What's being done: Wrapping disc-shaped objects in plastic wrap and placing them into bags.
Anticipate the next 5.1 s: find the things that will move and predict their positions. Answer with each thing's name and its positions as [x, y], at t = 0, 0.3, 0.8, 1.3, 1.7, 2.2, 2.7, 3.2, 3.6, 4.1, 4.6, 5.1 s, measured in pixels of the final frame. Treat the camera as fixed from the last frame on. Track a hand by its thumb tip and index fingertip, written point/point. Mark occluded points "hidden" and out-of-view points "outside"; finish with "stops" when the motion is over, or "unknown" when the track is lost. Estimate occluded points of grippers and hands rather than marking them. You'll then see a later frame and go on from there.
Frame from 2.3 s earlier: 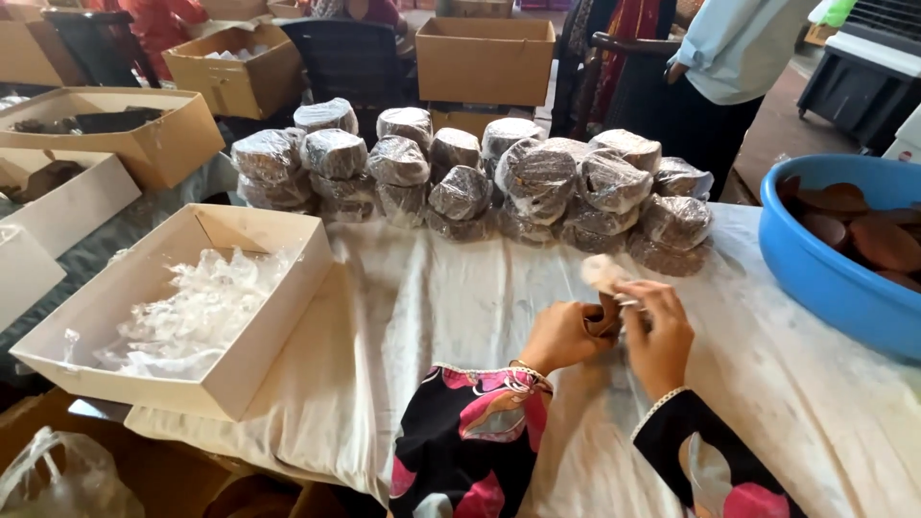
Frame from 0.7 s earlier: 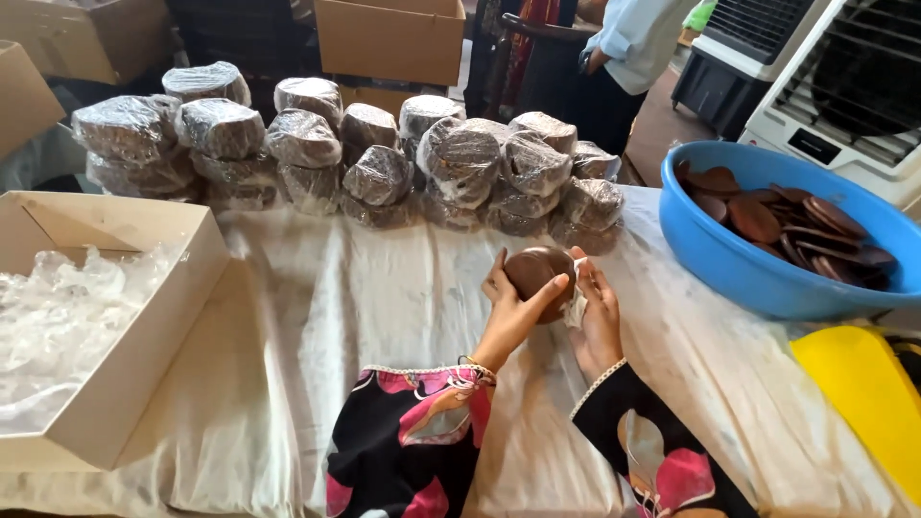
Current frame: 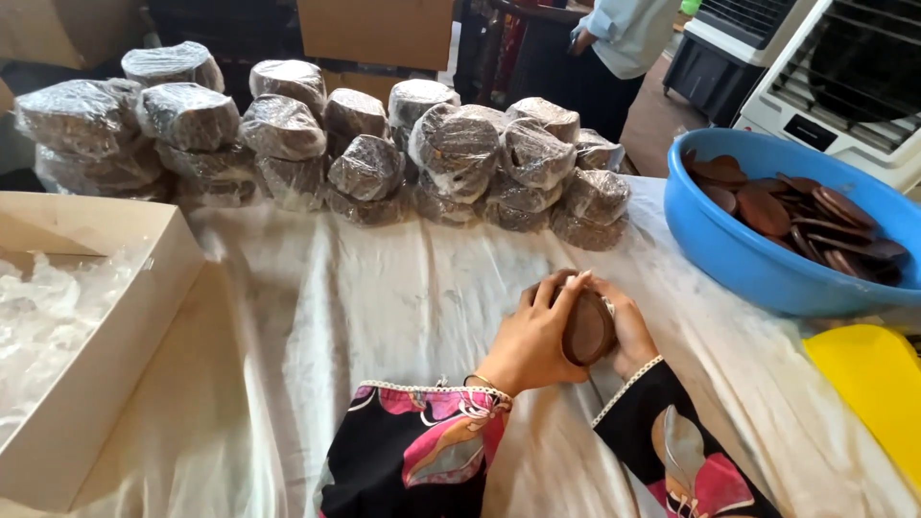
brown carved wooden holder: [584, 324] [566, 299] [556, 291] [510, 268] [499, 264] [487, 259] [536, 266] [536, 266] [533, 265] [557, 296] [549, 281] [549, 284]
small off-white wiping cloth: [606, 302] [596, 308] [589, 316] [581, 320] [536, 317] [560, 308] [529, 271] [534, 277] [542, 281] [553, 300] [550, 293] [543, 290]
left hand: [583, 375]/[585, 270] [585, 347]/[550, 244] [584, 307]/[522, 263] [475, 248]/[515, 245] [463, 247]/[502, 239] [453, 241]/[490, 238] [506, 247]/[553, 248] [509, 249]/[553, 254] [519, 258]/[548, 251] [549, 265]/[571, 264] [540, 260]/[534, 250] [539, 258]/[542, 254]
right hand: [599, 280]/[579, 279] [601, 278]/[581, 270] [608, 277]/[597, 276] [628, 295]/[626, 314] [542, 302]/[551, 300] [561, 313]/[570, 285] [557, 300]/[538, 279] [543, 306]/[540, 274] [554, 291]/[544, 271] [563, 308]/[567, 292] [566, 296]/[550, 289] [551, 311]/[549, 304]

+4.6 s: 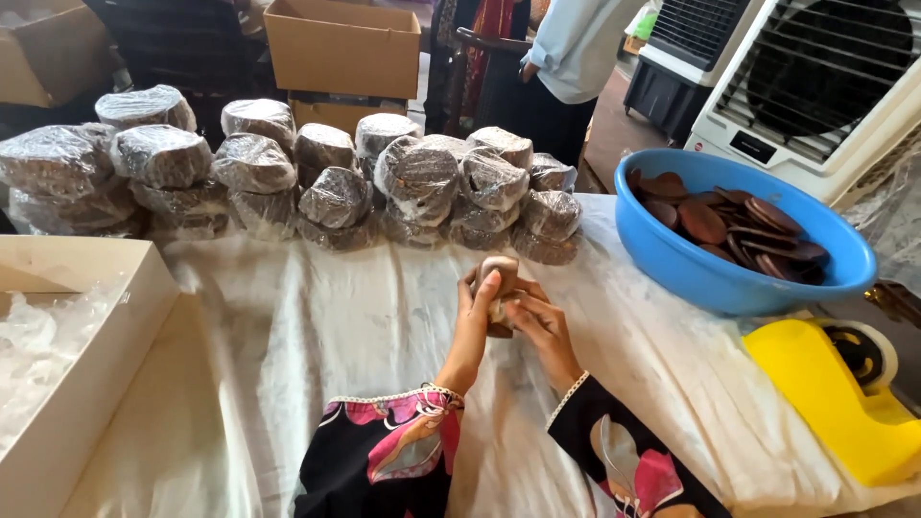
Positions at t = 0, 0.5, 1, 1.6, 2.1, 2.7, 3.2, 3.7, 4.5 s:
brown carved wooden holder: [498, 295] [498, 298] [499, 300] [506, 305] [508, 314] [508, 309] [510, 300] [514, 304] [508, 295]
small off-white wiping cloth: [498, 307] [494, 304] [492, 305] [499, 318] [509, 309] [510, 316] [515, 321] [528, 319] [514, 316]
left hand: [486, 278]/[485, 268] [485, 275]/[492, 271] [479, 274]/[514, 273] [494, 278]/[520, 276] [494, 285]/[526, 288] [505, 288]/[497, 275] [504, 285]/[496, 272] [518, 292]/[498, 278] [500, 282]/[493, 267]
right hand: [512, 308]/[498, 303] [501, 323]/[500, 317] [506, 321]/[501, 303] [513, 331]/[504, 321] [520, 305]/[518, 296] [518, 319]/[512, 304] [514, 329]/[510, 323] [536, 305]/[529, 292] [516, 328]/[515, 318]

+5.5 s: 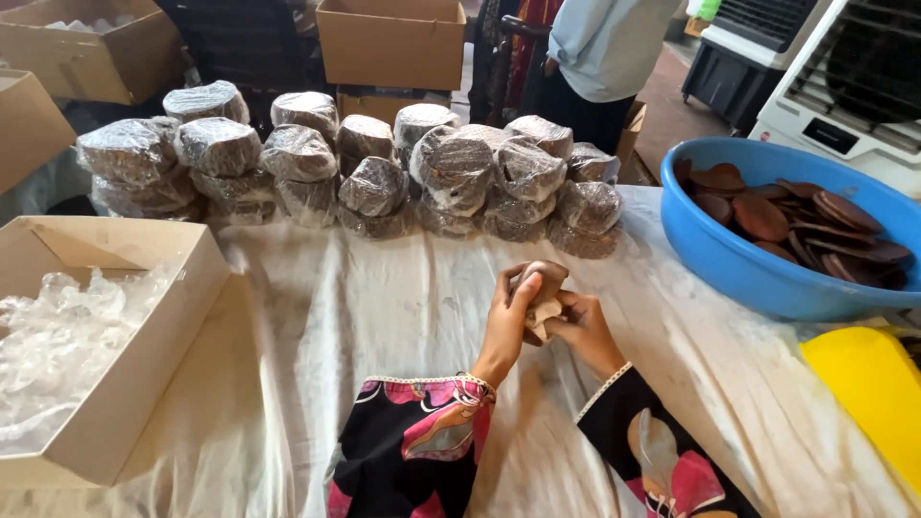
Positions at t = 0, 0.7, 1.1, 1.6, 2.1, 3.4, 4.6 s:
small off-white wiping cloth: [544, 314] [547, 288] [537, 309] [543, 306] [532, 312] [530, 314] [543, 318]
right hand: [545, 323]/[535, 306] [545, 301]/[543, 282] [542, 323]/[539, 303] [551, 317]/[548, 307] [536, 324]/[528, 310] [540, 329]/[533, 314] [551, 304]/[553, 289]

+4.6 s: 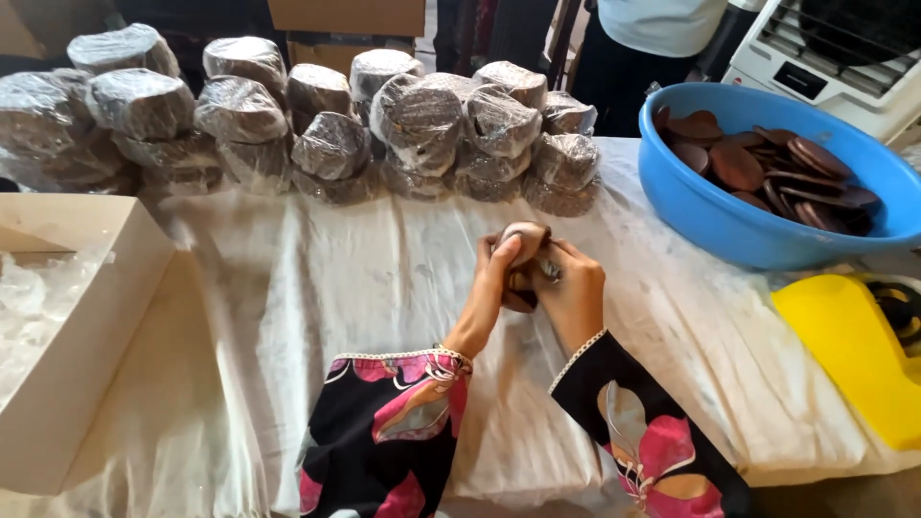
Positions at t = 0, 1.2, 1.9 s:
left hand: [507, 239]/[514, 238] [497, 233]/[492, 223] [496, 230]/[512, 229]
right hand: [533, 261]/[535, 245] [521, 285]/[507, 278] [533, 271]/[517, 253]

